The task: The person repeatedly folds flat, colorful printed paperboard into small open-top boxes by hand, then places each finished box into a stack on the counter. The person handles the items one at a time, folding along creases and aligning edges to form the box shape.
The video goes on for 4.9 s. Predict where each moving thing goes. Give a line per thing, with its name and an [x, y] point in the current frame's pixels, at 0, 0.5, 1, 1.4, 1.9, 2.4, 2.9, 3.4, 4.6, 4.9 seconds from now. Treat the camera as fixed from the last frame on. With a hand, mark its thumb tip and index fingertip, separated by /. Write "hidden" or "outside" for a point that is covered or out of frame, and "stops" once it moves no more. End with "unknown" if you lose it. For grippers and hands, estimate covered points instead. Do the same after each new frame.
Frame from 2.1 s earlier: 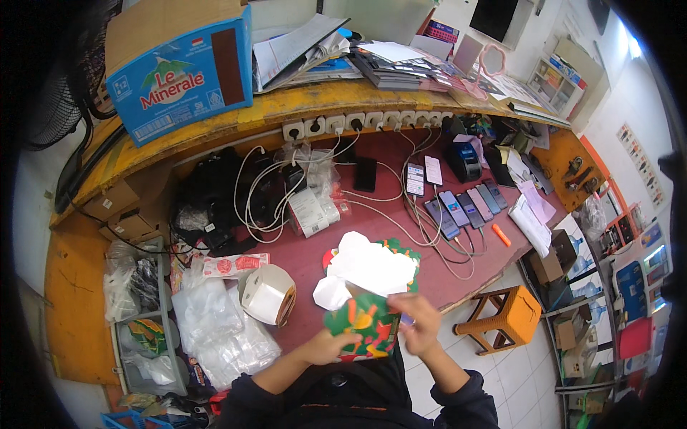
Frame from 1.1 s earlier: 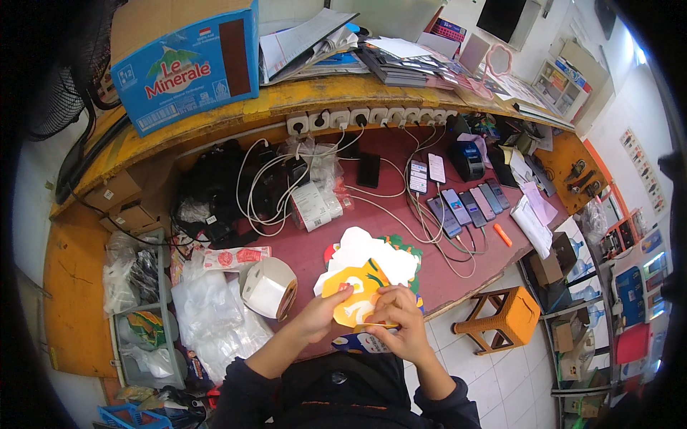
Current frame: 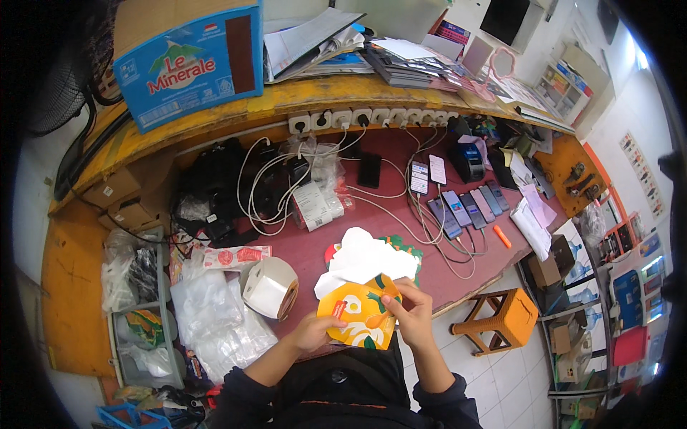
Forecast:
colorful printed paperboard box: [360, 314] [354, 327] [356, 286] [291, 290] [281, 286] [289, 283] [284, 289] [271, 290] stops
colorful printed paperboard box: [367, 261] [367, 261] [367, 261] [367, 261] [367, 261] [367, 261] [367, 261] [356, 271] [356, 308] [367, 266]
left hand: [345, 323]/[355, 307] [343, 327]/[354, 308] [375, 330]/[385, 307] [293, 318]/[279, 290] [255, 276]/[257, 262] [248, 277]/[256, 271] [250, 278]/[256, 270] [388, 316]/[391, 299] [341, 292]/[365, 270] [331, 272]/[345, 264]
right hand: [385, 299]/[380, 287] [391, 325]/[376, 313] [386, 281]/[387, 270] [330, 273]/[331, 264] [275, 291]/[266, 280] [280, 289]/[279, 272] [271, 317]/[266, 291] [410, 281]/[415, 273] [372, 289]/[374, 273] [381, 299]/[383, 295]

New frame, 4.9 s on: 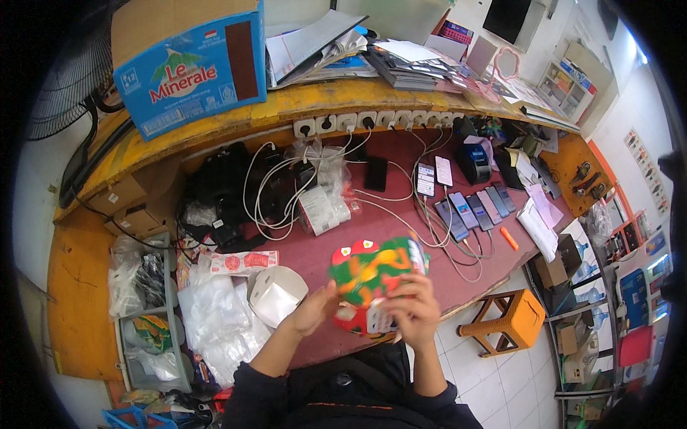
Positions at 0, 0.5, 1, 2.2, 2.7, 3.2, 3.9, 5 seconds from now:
colorful printed paperboard box: [374, 281] [362, 281] [358, 297] [361, 340] [362, 296] [367, 329] [397, 309] [396, 359]
left hand: [338, 279]/[352, 270] [345, 300]/[354, 285] [334, 336]/[359, 307] [346, 339]/[362, 321] [375, 343]/[384, 306] [343, 350]/[361, 324] [376, 311]/[387, 299] [393, 367]/[410, 358]
right hand: [388, 306]/[390, 302] [382, 305]/[392, 310] [363, 339]/[387, 274] [399, 328]/[386, 327] [396, 304]/[391, 285] [384, 314]/[385, 287] [419, 321]/[424, 326] [406, 363]/[412, 343]

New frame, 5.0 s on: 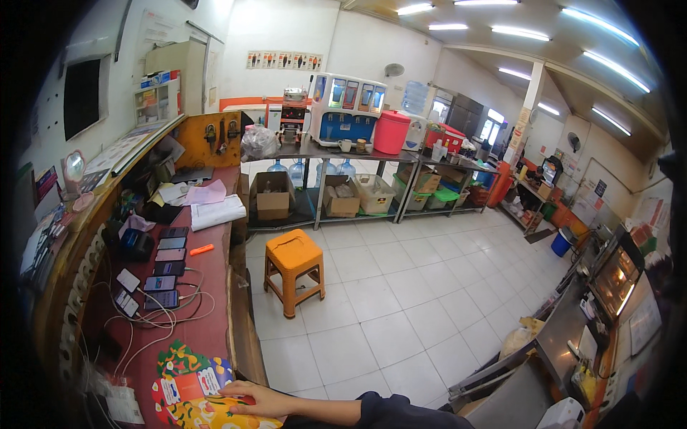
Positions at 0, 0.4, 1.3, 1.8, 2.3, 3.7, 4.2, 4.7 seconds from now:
colorful printed paperboard box: [231, 414] [246, 417] outside [182, 424] outside outside stops
bundle of flat printed paperboard sheets: [190, 386] [190, 386] [190, 386] [190, 386] [190, 386] [205, 384] [208, 393] [206, 391]
left hand: [231, 421]/[234, 402] [232, 421]/[233, 402] outside outside/[200, 416] outside outside [196, 419]/[188, 425] [197, 417]/[190, 424]
right hand: [231, 409]/[220, 395] [242, 404]/[231, 398] [221, 420]/outside [181, 412]/[171, 400] [141, 414]/[131, 403] [181, 361]/[179, 340] [183, 367]/[171, 348] [176, 366]/[162, 349]

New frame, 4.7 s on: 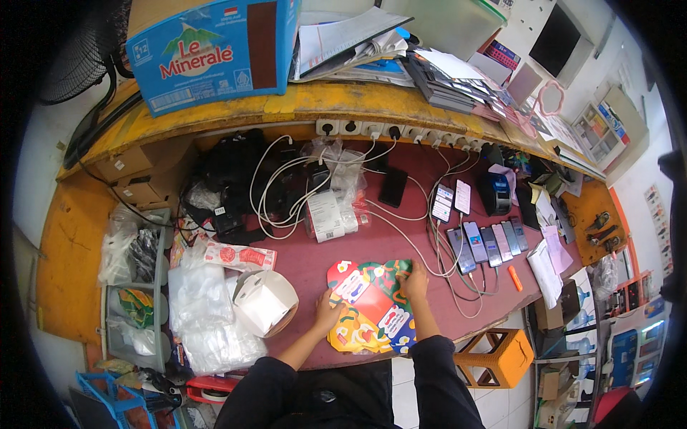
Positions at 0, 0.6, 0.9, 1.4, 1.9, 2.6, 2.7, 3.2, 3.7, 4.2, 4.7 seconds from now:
bundle of flat printed paperboard sheets: [372, 305] [373, 307] [374, 306] [392, 304] [387, 296] [365, 309] [364, 310] [367, 304] [365, 310] [365, 313] [368, 308]
left hand: [343, 304]/[332, 290] [350, 309]/[334, 290] [349, 308]/[334, 290] [355, 302]/[349, 289] [356, 285]/[342, 269] [360, 320]/[344, 311] [359, 321]/[346, 308] [358, 316]/[355, 301] [341, 333]/[343, 328] [336, 337]/[341, 330] [362, 316]/[348, 307]
right hand: [398, 278]/[412, 260] [400, 279]/[416, 262] [402, 280]/[414, 268] [431, 313]/[438, 305] [417, 319]/[420, 310] [373, 322]/[389, 313] [371, 320]/[388, 307] [371, 319]/[389, 302] [381, 348]/[384, 339] [379, 354]/[374, 340] [373, 323]/[393, 320]

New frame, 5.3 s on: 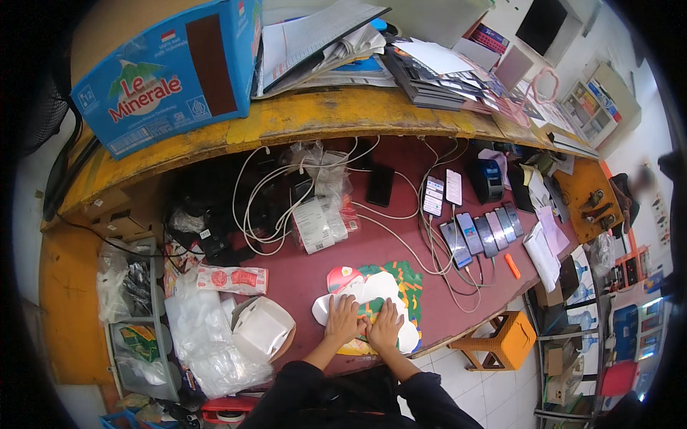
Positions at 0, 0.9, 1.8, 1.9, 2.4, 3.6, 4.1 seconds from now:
bundle of flat printed paperboard sheets: [366, 312] [387, 321] [364, 318] [363, 318] [363, 317] [358, 321] [356, 319]
left hand: [365, 322]/[355, 306] [345, 295]/[350, 305] [348, 337]/[337, 335] [351, 333]/[336, 329] [355, 332]/[338, 327] [346, 349]/[332, 343] [352, 342]/[335, 329]
right hand: [365, 318]/[387, 302] [445, 337]/[442, 318] [377, 346]/[381, 341] [375, 339]/[385, 328] [361, 320]/[376, 296] [372, 355]/[377, 348] [358, 326]/[373, 307]

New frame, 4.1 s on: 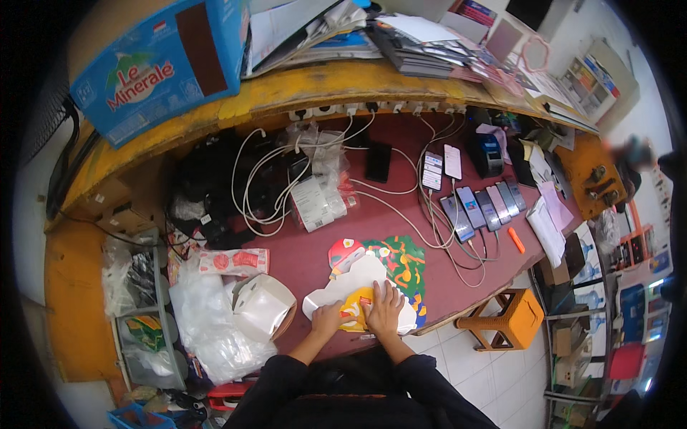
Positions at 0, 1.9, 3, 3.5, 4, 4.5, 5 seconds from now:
bundle of flat printed paperboard sheets: [360, 296] [370, 286] [368, 280] [360, 293] stops
colorful printed paperboard box: hidden hidden [366, 275] [395, 323] [376, 312] [366, 323] [363, 348]
left hand: [357, 320]/[339, 308] [352, 317]/[364, 309] [387, 324]/[383, 296] [387, 316]/[390, 307] [349, 301]/[371, 300] [351, 342]/[376, 326] [333, 366]/[355, 352]
right hand: [362, 304]/[376, 283] [382, 322]/[382, 310] [436, 299]/[439, 294] [403, 317]/[421, 293] [387, 351]/[390, 351] [387, 351]/[400, 336] [384, 339]/[401, 296]

